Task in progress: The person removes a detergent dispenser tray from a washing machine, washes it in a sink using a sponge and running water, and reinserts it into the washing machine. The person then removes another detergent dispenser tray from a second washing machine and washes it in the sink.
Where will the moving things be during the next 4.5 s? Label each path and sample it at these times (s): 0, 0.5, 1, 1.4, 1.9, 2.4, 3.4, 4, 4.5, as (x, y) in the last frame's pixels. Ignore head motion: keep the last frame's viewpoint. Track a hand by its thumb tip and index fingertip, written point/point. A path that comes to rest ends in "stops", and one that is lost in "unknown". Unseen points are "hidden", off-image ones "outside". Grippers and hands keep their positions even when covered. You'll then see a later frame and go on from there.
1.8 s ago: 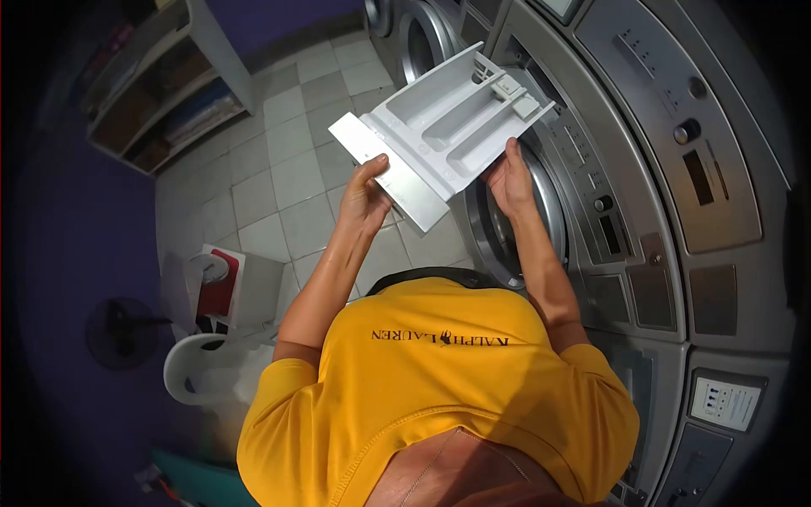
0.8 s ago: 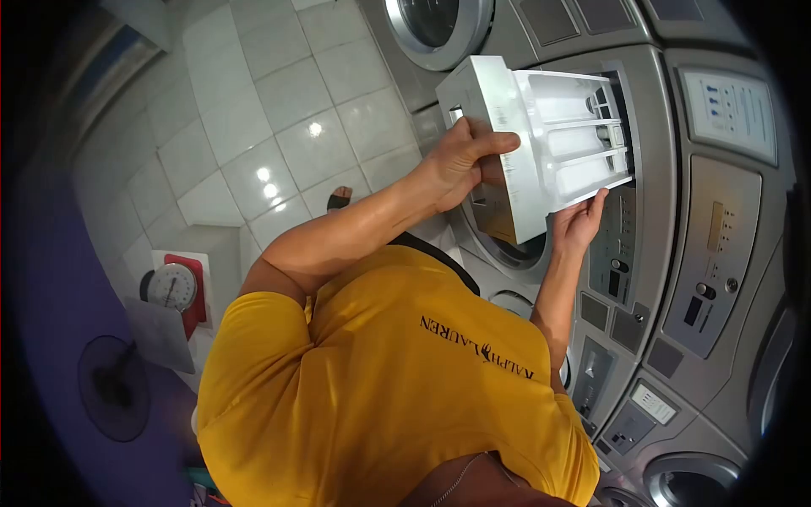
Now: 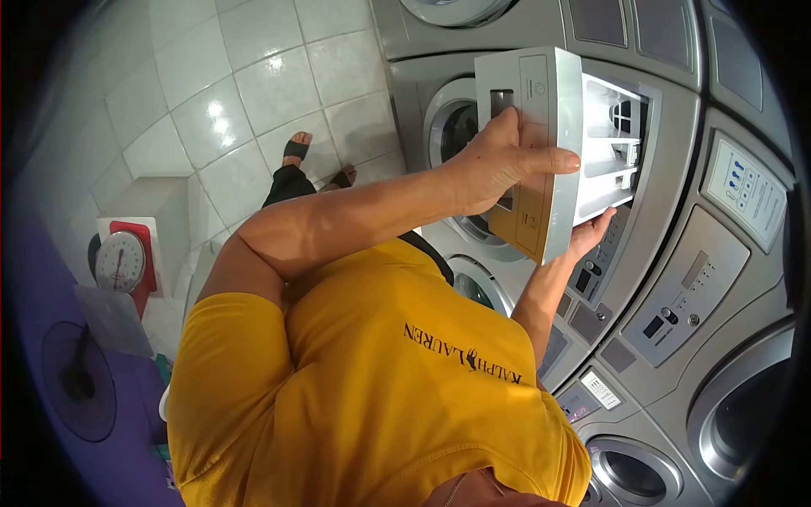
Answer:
white detergent tray with silver front: (564, 150) (563, 138) (568, 161) (551, 147) (550, 127) (552, 121) (577, 151) (605, 145) (621, 150)
left hand: (573, 162)/(555, 130) (577, 131)/(553, 112) (576, 153)/(550, 142) (580, 166)/(558, 153) (557, 132)/(552, 134) (569, 135)/(550, 126) (603, 168)/(583, 156) (631, 164)/(613, 150) (649, 162)/(623, 142)

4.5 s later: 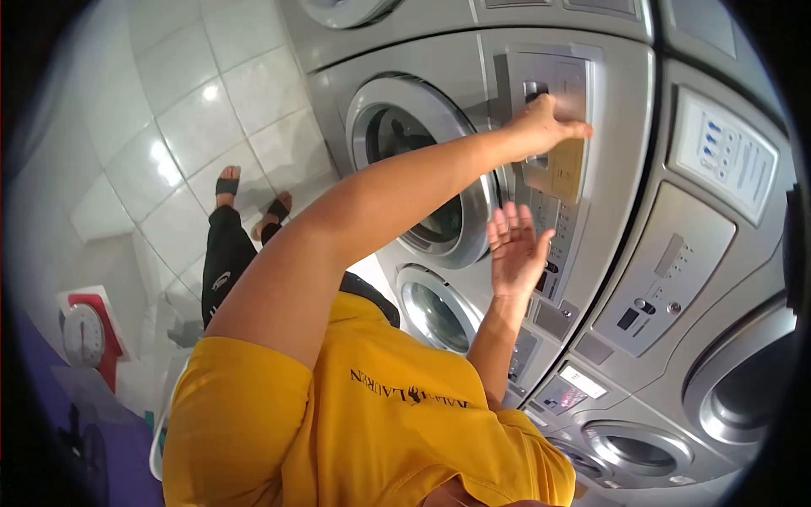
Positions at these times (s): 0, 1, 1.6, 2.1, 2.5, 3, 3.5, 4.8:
white detergent tray with silver front: (554, 124) (564, 145) stops
white detergent tray with silver front: (521, 355) (521, 355) (521, 355) (525, 365) (514, 388) (510, 383) (504, 367) (499, 363)
left hand: (592, 135)/(556, 113) (586, 123)/(574, 115) (542, 153)/(526, 133) (370, 244)/(366, 240) (405, 272)/(399, 265) (490, 366)/(481, 363) (486, 378)/(488, 357) (486, 377)/(483, 370)
right hand: (554, 232)/(521, 208) (432, 308)/(422, 300) (518, 366)/(514, 353) (529, 368)/(531, 356) (502, 401)/(505, 387) (493, 402)/(481, 395) (517, 357)/(525, 351) (523, 344)/(531, 338)

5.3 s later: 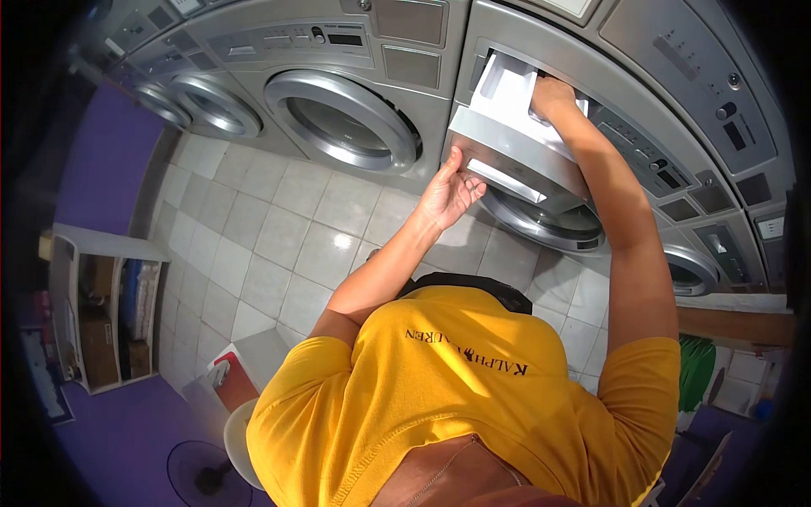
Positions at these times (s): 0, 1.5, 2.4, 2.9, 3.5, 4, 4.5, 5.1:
white detergent tray with silver front: (522, 127) (521, 127) (520, 146) (525, 142) (501, 176) (569, 283) (649, 377) (697, 384)
left hand: (452, 148)/(472, 155) (451, 147)/(475, 144) (460, 187)/(471, 169) (411, 160)/(465, 171) (404, 179)/(429, 197) (519, 250)/(515, 259) (647, 349)/(626, 341) (707, 369)/(696, 371)
right hand: (536, 91)/(541, 84) (538, 93)/(543, 84) (535, 112)/(536, 99) (560, 158)/(555, 152) (530, 218)/(537, 206) (571, 328)/(577, 318) (638, 407)/(639, 400) (664, 432)/(656, 423)

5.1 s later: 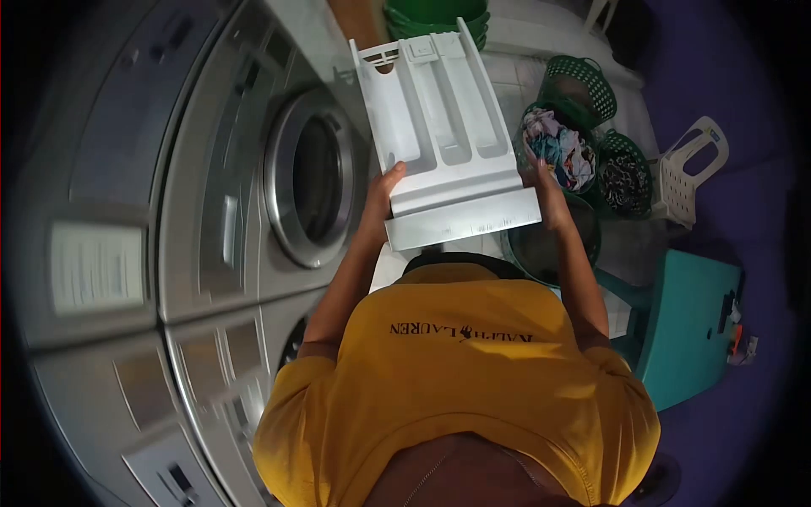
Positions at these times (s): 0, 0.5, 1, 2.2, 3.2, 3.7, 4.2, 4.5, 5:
white detergent tray with silver front: (440, 137) outside outside outside outside outside stops
left hand: (402, 164)/(416, 169) outside/(444, 10) outside outside outside outside outside stops
right hand: (541, 166)/(525, 162) (552, 253)/(546, 261) (564, 26)/(563, 32) outside outside outside outside outside outside

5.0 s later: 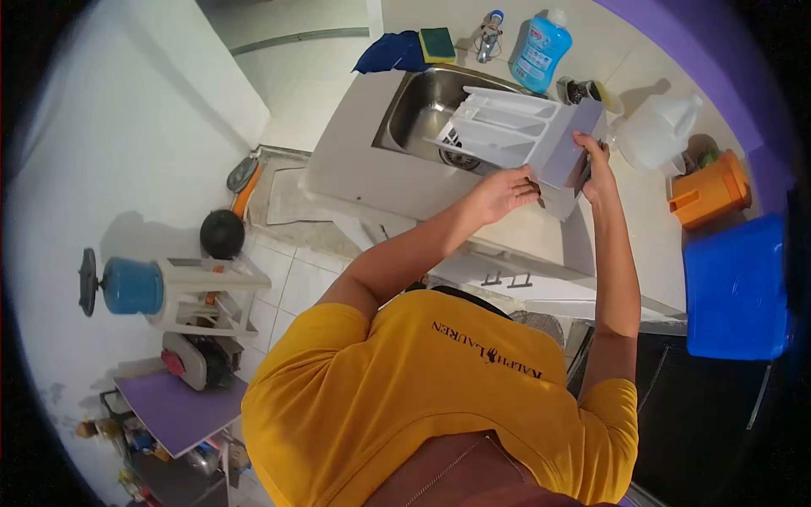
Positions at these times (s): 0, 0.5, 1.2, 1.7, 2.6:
white detergent tray with silver front: (520, 137) (504, 133) (491, 125) (486, 126) (493, 120)
green and yellow sponge: (437, 44) (437, 44) (437, 44) (437, 44) (476, 68)
chrome faucet handle: (494, 20) (494, 20) (499, 40) (489, 44) (497, 33)
left hand: (527, 167)/(535, 172) (482, 92)/(485, 78) (502, 35)/(497, 31) (490, 45)/(485, 33) (476, 79)/(474, 61)
right hand: (578, 136)/(590, 137) (550, 114)/(568, 132) (541, 96)/(549, 109) (539, 105)/(537, 120) (538, 106)/(541, 118)

